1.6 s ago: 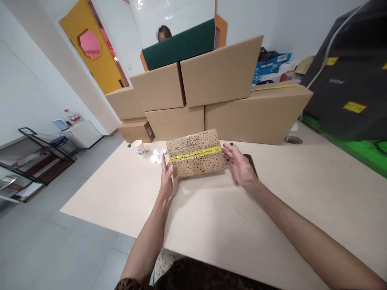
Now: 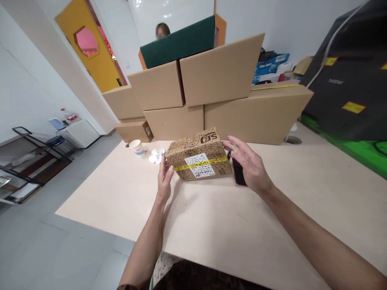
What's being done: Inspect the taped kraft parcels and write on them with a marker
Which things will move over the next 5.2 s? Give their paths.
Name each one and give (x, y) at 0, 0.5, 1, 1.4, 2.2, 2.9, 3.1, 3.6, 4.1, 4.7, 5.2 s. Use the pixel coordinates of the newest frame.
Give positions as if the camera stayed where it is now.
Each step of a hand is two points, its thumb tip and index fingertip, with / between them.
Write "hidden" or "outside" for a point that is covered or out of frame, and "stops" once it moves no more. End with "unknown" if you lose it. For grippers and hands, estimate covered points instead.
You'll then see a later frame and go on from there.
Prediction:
speckled kraft parcel with yellow tape: (198, 156) (211, 158) (188, 161) (191, 163) (195, 165) stops
black marker pen: (229, 154) (229, 154) (229, 154) (229, 154) (228, 151) (234, 140) (249, 136) (211, 154) (211, 157) (207, 160) (213, 154)
left hand: (171, 166)/(165, 153) (170, 163)/(178, 163) (161, 164)/(159, 160) (160, 161)/(167, 165) (171, 163)/(172, 163) (172, 163)/(172, 163) (174, 163)/(175, 163) stops
right hand: (233, 149)/(225, 136) (209, 216)/(196, 189) (216, 159)/(215, 170) (218, 157)/(221, 165) (227, 162)/(229, 163) (224, 147)/(228, 147) (230, 139)/(234, 141) (192, 165)/(201, 166) (194, 166)/(202, 169) (192, 167)/(199, 171) (196, 161)/(203, 165)

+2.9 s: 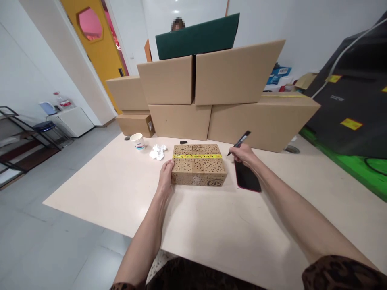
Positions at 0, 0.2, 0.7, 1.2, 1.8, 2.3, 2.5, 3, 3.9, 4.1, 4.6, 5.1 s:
black marker pen: (239, 143) (259, 139) (222, 153) (220, 156) (215, 159) (221, 154) (219, 159) (217, 160) (222, 159) (228, 155) (221, 155) (240, 171)
right hand: (227, 149)/(232, 149) (237, 140)/(240, 143) (200, 163)/(207, 165) (200, 164)/(208, 168) (198, 165)/(204, 169) (203, 159)/(208, 164) (203, 165)/(209, 169) (200, 165)/(207, 170) (205, 167)/(211, 171) (210, 162)/(214, 167) (204, 160)/(210, 166) (237, 167)/(231, 164)

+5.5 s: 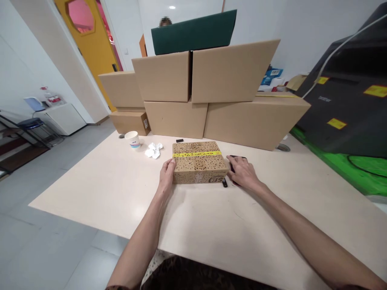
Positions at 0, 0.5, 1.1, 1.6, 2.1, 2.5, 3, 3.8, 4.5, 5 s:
black smartphone with red edge: (238, 169) (240, 170) (248, 166) hidden (199, 170) (206, 165) (212, 163) (212, 165) (251, 160) (248, 165)
left hand: (176, 158)/(175, 160) (176, 158)/(175, 159) (186, 179)/(187, 167) (216, 194)/(216, 179) (215, 192)/(211, 171) (214, 191)/(211, 176) (214, 191)/(211, 176) (214, 190)/(210, 178) (211, 190)/(208, 173) (210, 190)/(209, 173)
right hand: (227, 168)/(226, 159) (232, 170)/(251, 159) (245, 161)/(246, 160) (220, 173)/(222, 163) (216, 173)/(217, 165) (214, 175)/(215, 163) (215, 176)/(216, 162) (213, 178)/(217, 162) (248, 160)/(254, 163) unknown

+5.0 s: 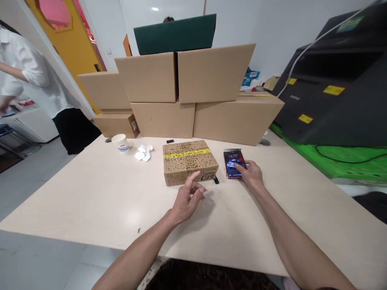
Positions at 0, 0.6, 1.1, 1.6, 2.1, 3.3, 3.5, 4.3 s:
speckled kraft parcel with yellow tape: (190, 162) (190, 162) (190, 162) (188, 162) (188, 161) (209, 154) (211, 168) (202, 166)
black marker pen: (216, 180) (216, 180) (218, 168) (227, 158) stops
left hand: (202, 189)/(200, 172) (201, 186)/(198, 169) (197, 184)/(195, 168) (164, 161)/(159, 156) (161, 161)/(160, 155) (171, 164)/(172, 157) (171, 166)/(169, 153) (171, 163)/(163, 151)

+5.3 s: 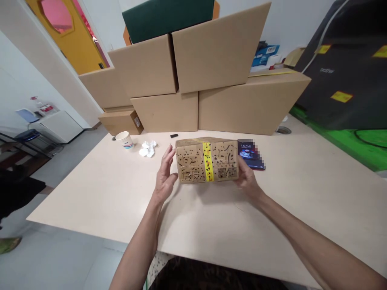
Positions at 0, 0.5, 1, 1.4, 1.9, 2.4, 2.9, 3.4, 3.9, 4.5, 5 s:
speckled kraft parcel with yellow tape: (207, 160) (195, 159) (203, 148) (208, 150) (205, 153) (213, 150) (206, 153) (203, 163) (194, 161) (203, 152) (204, 155)
left hand: (181, 174)/(175, 152) (178, 160)/(171, 152) (192, 178)/(180, 153) (183, 175)/(175, 151) (185, 167)/(186, 153) (182, 173)/(191, 157) (178, 179)/(179, 152) (179, 179)/(177, 150) (174, 171)/(181, 151) (182, 168)/(189, 155) (174, 174)/(176, 149)
right hand: (222, 173)/(223, 154) (222, 165)/(215, 159) (227, 161)/(220, 150) (240, 153)/(220, 154) (226, 159)/(219, 150) (228, 160)/(213, 157) (243, 152)/(217, 152) (242, 163)/(223, 150) (230, 175)/(218, 153) (228, 162)/(217, 150) (239, 161)/(224, 146)

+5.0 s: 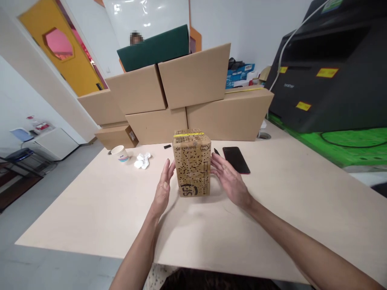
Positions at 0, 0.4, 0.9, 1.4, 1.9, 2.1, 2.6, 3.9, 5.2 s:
speckled kraft parcel with yellow tape: (193, 164) (189, 159) (188, 157) (193, 168) (193, 160) (192, 160) (188, 158) (192, 156) (192, 148)
left hand: (166, 183)/(168, 159) (181, 181)/(178, 161) (172, 181)/(167, 161) (175, 182)/(165, 157) (182, 171)/(178, 155) (175, 162)/(181, 155) (161, 156)/(166, 153) (181, 173)/(178, 158) (184, 167)/(175, 158)
right hand: (222, 167)/(211, 154) (208, 172)/(201, 161) (214, 167)/(204, 156) (224, 161)/(210, 150) (212, 166)/(203, 156) (211, 168)/(203, 159) (202, 186)/(193, 171) (209, 175)/(202, 164) (207, 172)/(208, 167)

